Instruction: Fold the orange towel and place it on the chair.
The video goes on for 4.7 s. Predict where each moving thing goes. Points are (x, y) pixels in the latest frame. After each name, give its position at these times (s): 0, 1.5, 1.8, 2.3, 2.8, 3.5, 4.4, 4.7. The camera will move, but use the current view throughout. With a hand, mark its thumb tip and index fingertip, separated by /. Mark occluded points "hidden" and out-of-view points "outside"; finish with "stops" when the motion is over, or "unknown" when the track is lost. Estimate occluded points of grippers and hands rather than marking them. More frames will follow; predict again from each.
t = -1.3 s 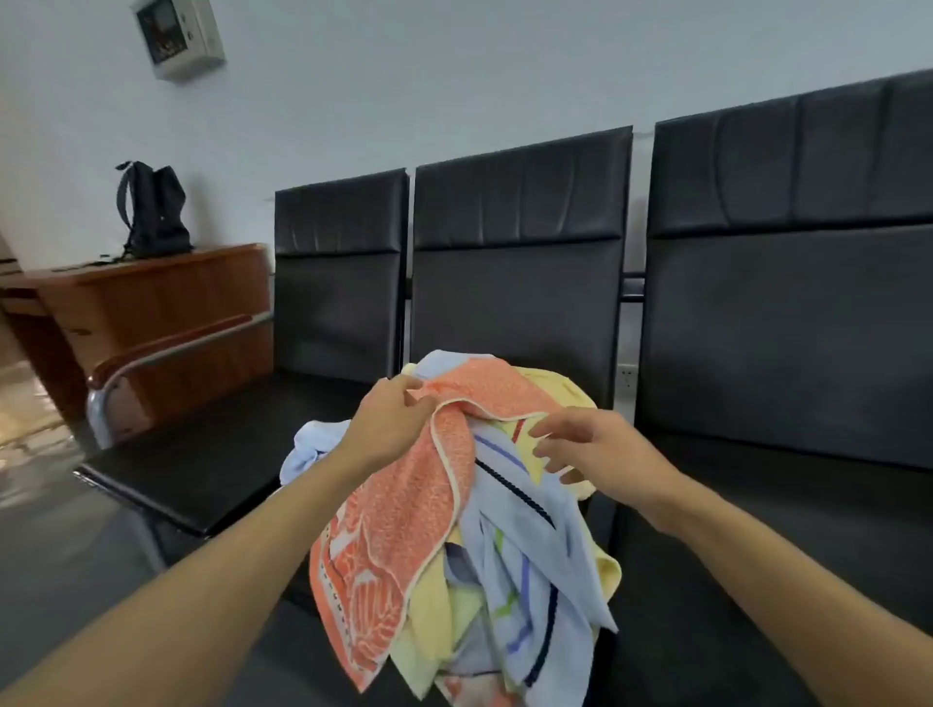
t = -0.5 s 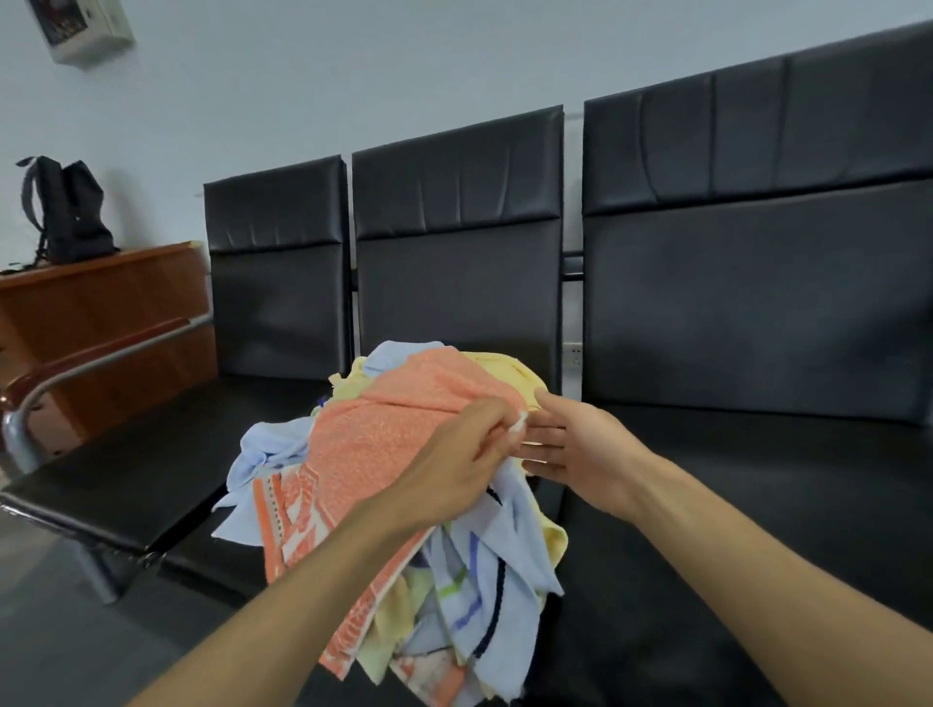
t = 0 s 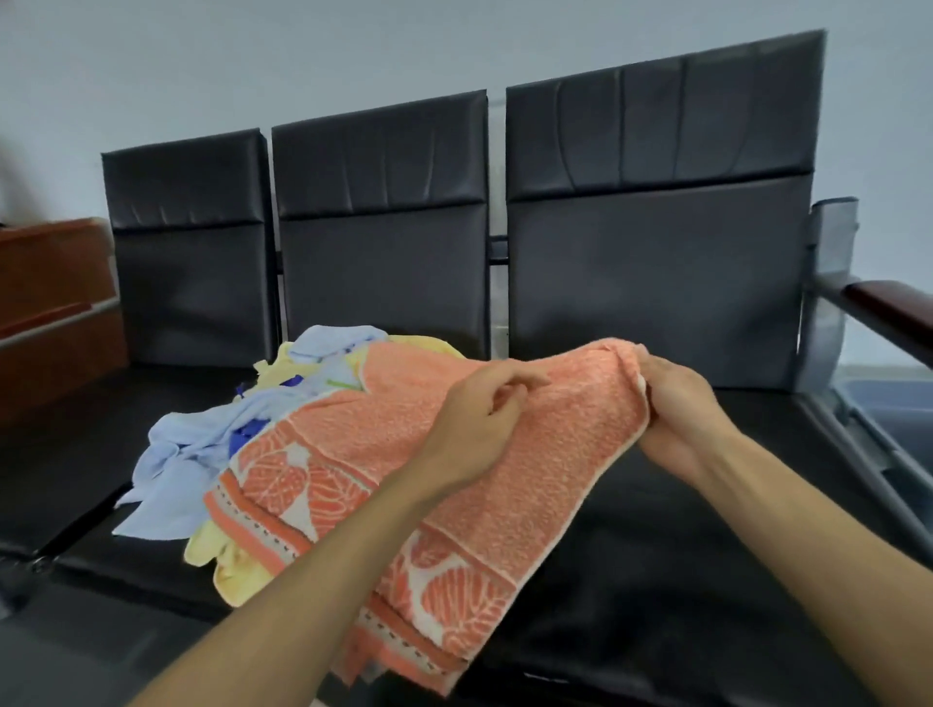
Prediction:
orange leaf-patterned towel: (488, 488) (633, 590) (629, 594) (628, 594) (623, 516) (676, 385) (725, 428) (684, 466)
left hand: (524, 384)/(552, 379) (517, 501)/(538, 491) (537, 490)/(523, 504) (528, 481)/(533, 452) (478, 336)/(484, 314) (450, 195)/(465, 195) (460, 237)/(468, 263) (483, 284)/(494, 289)
right hand: (616, 356)/(588, 360) (781, 473)/(759, 452) (775, 456)/(754, 473) (800, 451)/(789, 440) (776, 359)/(781, 310) outside outside (896, 238)/(905, 241)

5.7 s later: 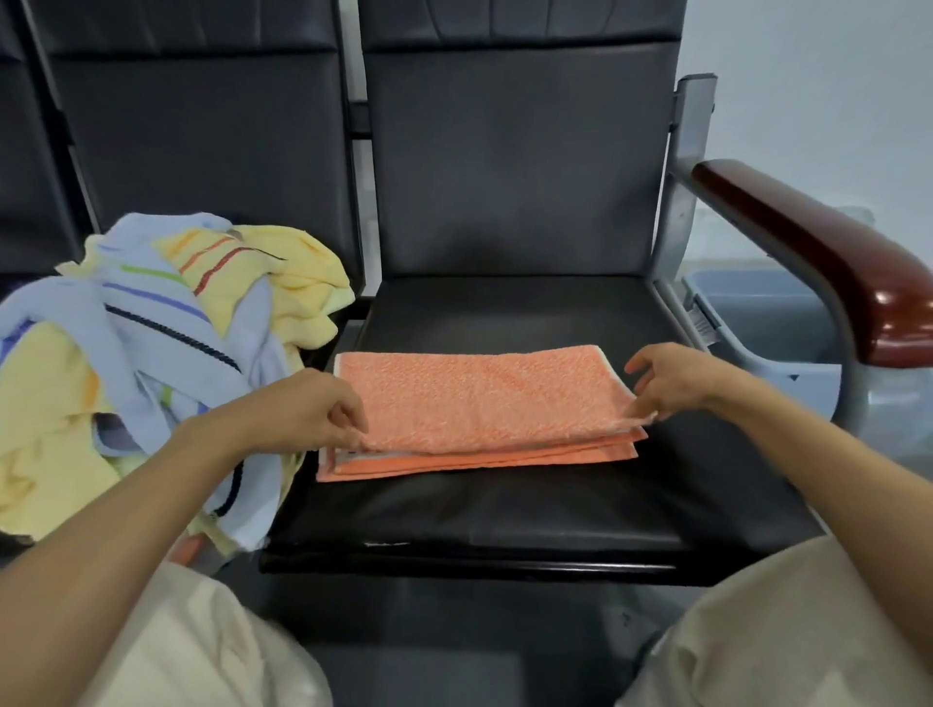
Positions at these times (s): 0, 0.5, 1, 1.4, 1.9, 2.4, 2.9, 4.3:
orange leaf-patterned towel: (484, 408) (477, 415) (511, 416) (481, 419) (522, 425) (532, 419) (497, 395) (447, 294)
left hand: (364, 441)/(368, 436) (361, 400)/(372, 396) (404, 423)/(365, 429) (353, 371)/(354, 367) (526, 369)/(532, 368) (520, 396)/(544, 383) (430, 354)/(428, 346) (415, 303)/(410, 270)
right hand: (636, 417)/(630, 373) (592, 413)/(616, 407) (632, 424)/(649, 407) (598, 427)/(602, 423) (581, 392)/(568, 399) (579, 382)/(571, 415) (529, 350)/(536, 360) (472, 310)/(490, 284)

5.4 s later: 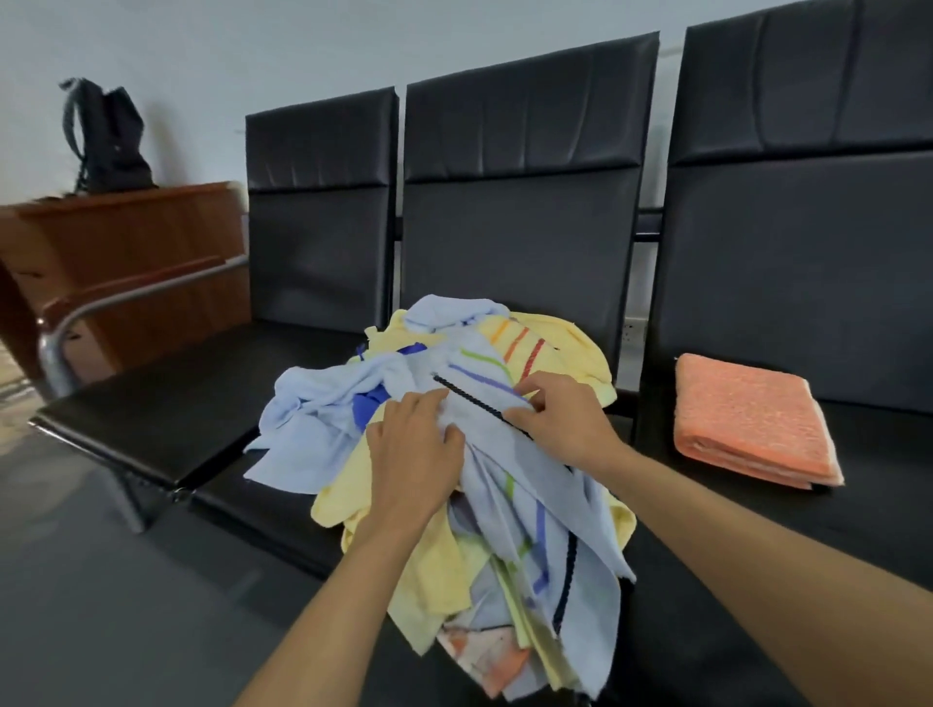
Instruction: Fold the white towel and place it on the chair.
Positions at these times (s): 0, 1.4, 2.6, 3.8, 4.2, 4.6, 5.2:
bluish-white striped towel: (496, 445) (489, 478) (834, 573) (859, 594) (926, 499) outside outside
left hand: (445, 419)/(444, 383) (373, 399)/(384, 406) (771, 463)/(785, 451) (777, 433)/(759, 465) (807, 257)/(790, 266) outside/(769, 4) (764, 114)/(762, 119)
right hand: (505, 404)/(511, 393) (482, 360)/(502, 381) outside outside outside outside outside

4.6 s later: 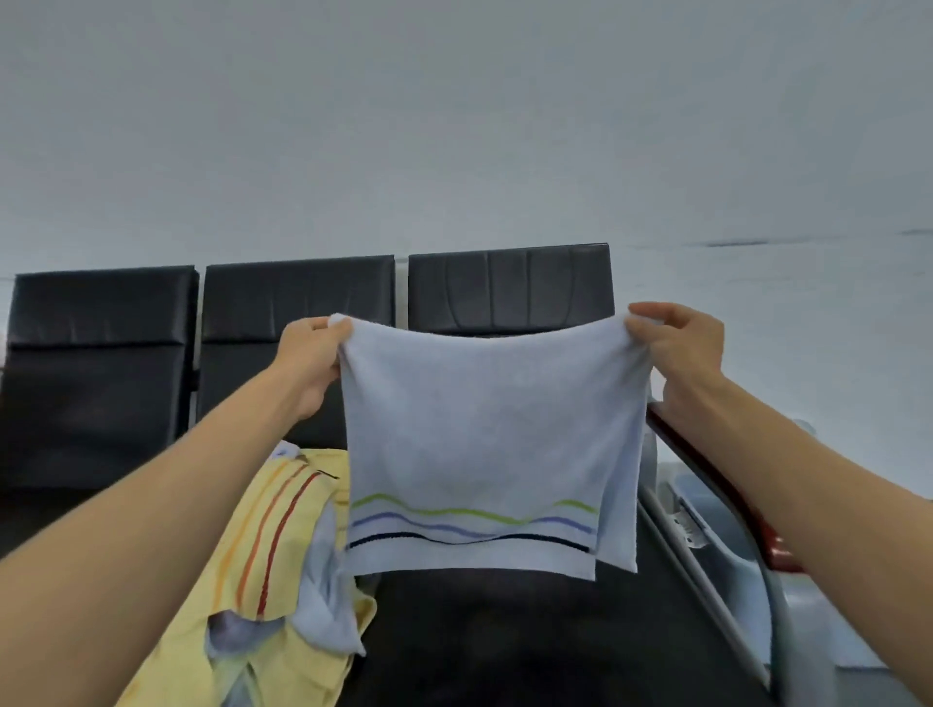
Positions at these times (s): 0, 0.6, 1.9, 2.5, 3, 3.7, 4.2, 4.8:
bluish-white striped towel: (488, 445) (501, 520) (508, 548) (505, 596) (507, 608) (502, 593) (505, 604) (516, 620)
left hand: (349, 319)/(354, 319) (357, 365)/(360, 366) (383, 435)/(386, 440) (406, 605)/(403, 607) (396, 638)/(408, 630) (384, 590)/(398, 568) (387, 635)/(399, 610) (414, 617)/(396, 604)
right hand: (623, 320)/(625, 308) (612, 382)/(616, 359) (611, 412)/(613, 423) (621, 589)/(615, 581) (632, 617)/(628, 600) (618, 574)/(621, 547) (633, 618)/(631, 587) (622, 641)/(639, 634)

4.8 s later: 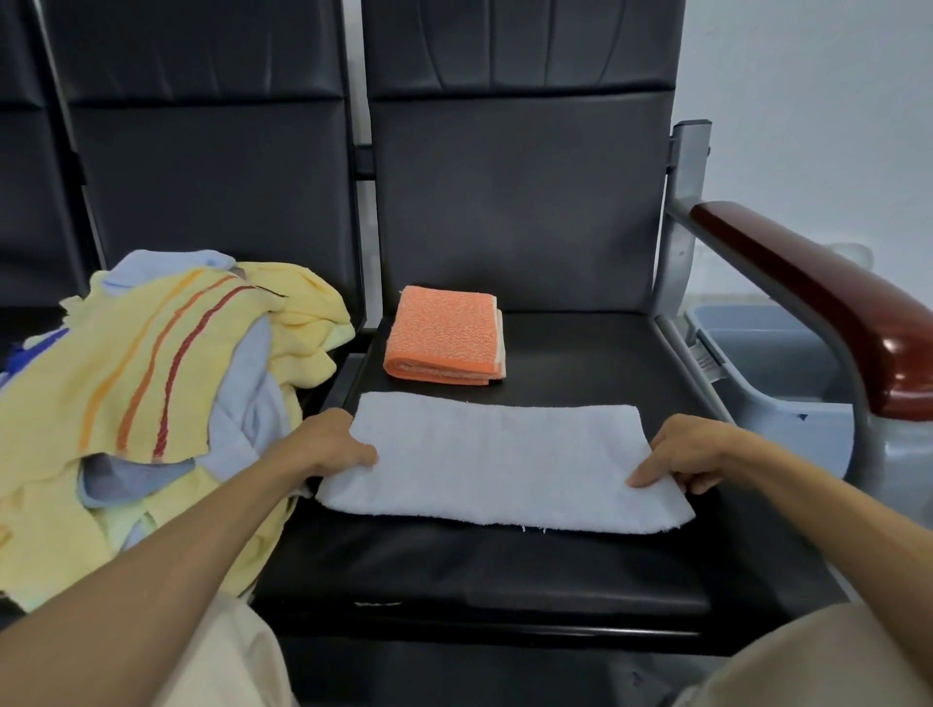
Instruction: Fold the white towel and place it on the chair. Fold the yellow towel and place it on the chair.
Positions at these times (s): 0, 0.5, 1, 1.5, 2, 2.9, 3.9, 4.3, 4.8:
bluish-white striped towel: (503, 464) (569, 476) (593, 486) (574, 472) (521, 392) (444, 322) stops
yellow towel with red and orange stripes: (124, 372) (124, 372) (124, 372) (124, 372) (124, 372) (124, 372) (124, 372) (28, 362) (117, 418)
left hand: (377, 456)/(356, 441) (500, 384)/(496, 388) (631, 434)/(650, 445) (501, 437)/(529, 442) (474, 382)/(445, 378) (406, 325)/(393, 322) (155, 392)/(137, 377) (130, 341)/(143, 345) (250, 336)/(265, 334)
right hand: (632, 487)/(653, 480) (639, 449)/(646, 459) (642, 433)/(636, 452) (606, 419)/(625, 425) (534, 321)/(528, 337) (480, 318)/(483, 310) (229, 373)/(217, 379) (223, 351)/(223, 373) (309, 309)/(302, 312)

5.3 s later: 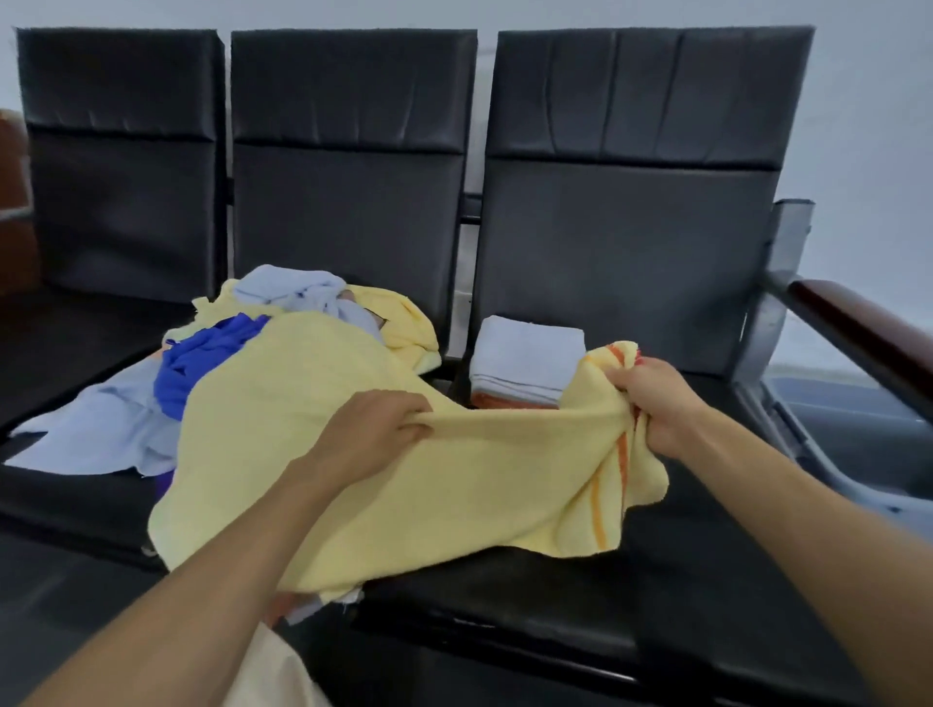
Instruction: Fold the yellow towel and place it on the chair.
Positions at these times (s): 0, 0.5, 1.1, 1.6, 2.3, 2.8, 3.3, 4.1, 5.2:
yellow towel with red and orange stripes: (401, 474) (414, 494) (417, 475) (478, 509) (487, 497) (488, 488) (512, 475) (584, 394) (608, 333)
left hand: (430, 422)/(432, 420) (584, 477)/(593, 476) (551, 565)/(571, 554) (507, 487)/(529, 490) (524, 499)/(538, 463) (505, 428)/(504, 428) (503, 383)/(484, 389) (491, 209)/(519, 192) outside
right hand: (605, 382)/(594, 377) (719, 488)/(727, 485) (615, 528)/(612, 500) (644, 464)/(641, 482) (654, 489)/(639, 475) (660, 487)/(665, 487) (707, 399)/(689, 387) (811, 249)/(804, 213) outside

